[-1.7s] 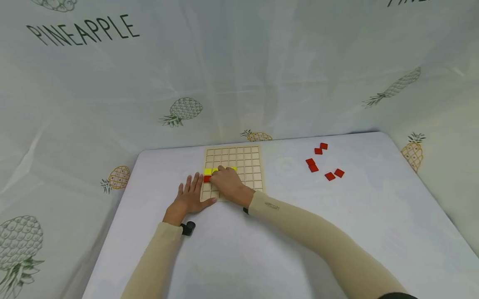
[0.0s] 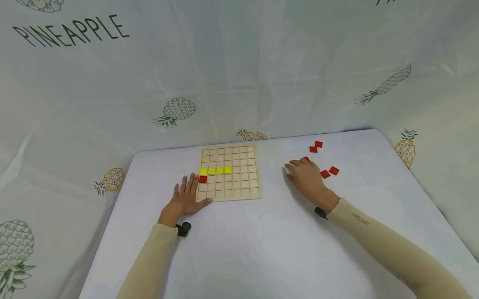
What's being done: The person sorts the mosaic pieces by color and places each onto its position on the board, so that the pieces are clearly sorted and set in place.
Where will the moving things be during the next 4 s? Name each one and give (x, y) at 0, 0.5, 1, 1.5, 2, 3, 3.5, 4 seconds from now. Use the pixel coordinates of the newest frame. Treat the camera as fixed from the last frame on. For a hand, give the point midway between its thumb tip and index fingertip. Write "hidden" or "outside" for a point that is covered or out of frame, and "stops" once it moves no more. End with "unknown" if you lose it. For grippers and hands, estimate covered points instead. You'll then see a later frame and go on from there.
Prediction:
red square mosaic tile: (307, 166) (307, 166) (305, 169) (296, 172) (292, 174) (245, 173) (223, 176) (213, 177)
right hand: (290, 172) (311, 169) (310, 171) (300, 175) (295, 176) (246, 174) (223, 178) (212, 178)

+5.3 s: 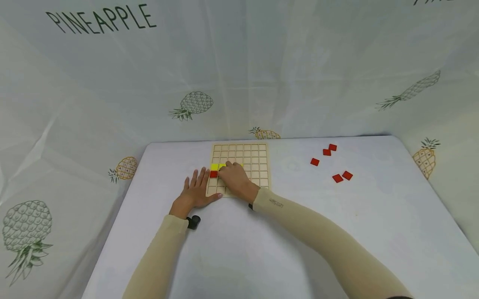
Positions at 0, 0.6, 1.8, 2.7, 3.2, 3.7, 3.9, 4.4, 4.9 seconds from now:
red square mosaic tile: (338, 179) (338, 179) hidden hidden hidden (327, 180) (319, 179) (284, 179) (257, 175)
right hand: (223, 179) (233, 184) (317, 180) (342, 182) (343, 184) (335, 183) (325, 182) (287, 181) (258, 177)

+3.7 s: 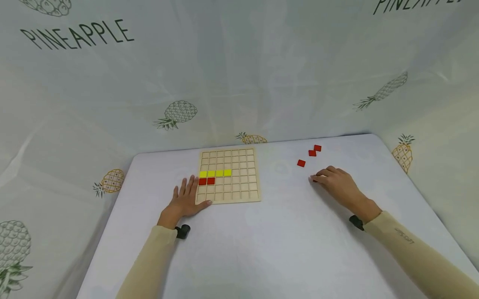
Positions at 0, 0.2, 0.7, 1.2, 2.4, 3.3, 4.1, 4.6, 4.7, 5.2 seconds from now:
red square mosaic tile: (313, 180) (305, 180) (271, 181) (245, 179) (218, 178) stops
right hand: (320, 182) (311, 182) (275, 183) (246, 181) (217, 180) (222, 184) (260, 184) (289, 182) (294, 182) (319, 179)

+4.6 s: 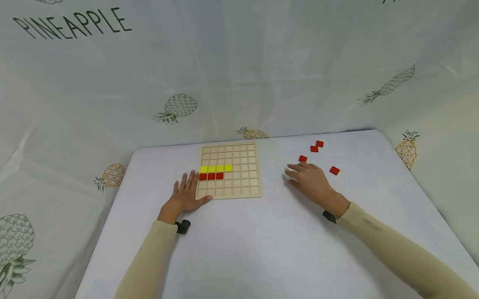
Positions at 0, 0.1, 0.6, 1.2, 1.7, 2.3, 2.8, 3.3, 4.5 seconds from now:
red square mosaic tile: (335, 170) (335, 170) (334, 171) (334, 171) (331, 172) (322, 171) (299, 171) (270, 174) (228, 175)
right hand: (290, 179) (295, 178) (321, 175) (336, 174) (336, 175) (326, 174) (303, 173) (272, 175) (228, 176)

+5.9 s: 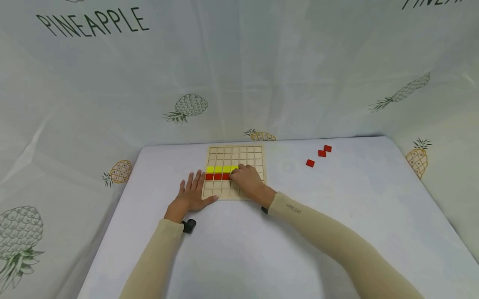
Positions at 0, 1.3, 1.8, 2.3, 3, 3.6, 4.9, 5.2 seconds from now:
red square mosaic tile: (310, 163) (310, 163) (310, 163) (310, 164) (307, 166) (297, 166) (251, 172) (244, 175)
right hand: (236, 180) (276, 178) (311, 170) (315, 166) (314, 169) (302, 168) (253, 175) (247, 177)

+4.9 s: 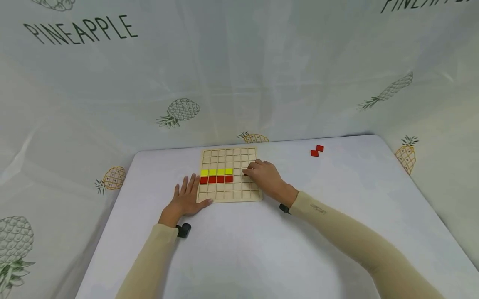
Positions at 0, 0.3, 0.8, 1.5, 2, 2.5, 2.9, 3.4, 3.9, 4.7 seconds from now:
red square mosaic tile: (245, 174) (238, 177) stops
right hand: (247, 176) (241, 179) (237, 182) (235, 182) (241, 183) (259, 181) (282, 174) (307, 166) (317, 161) (316, 159)

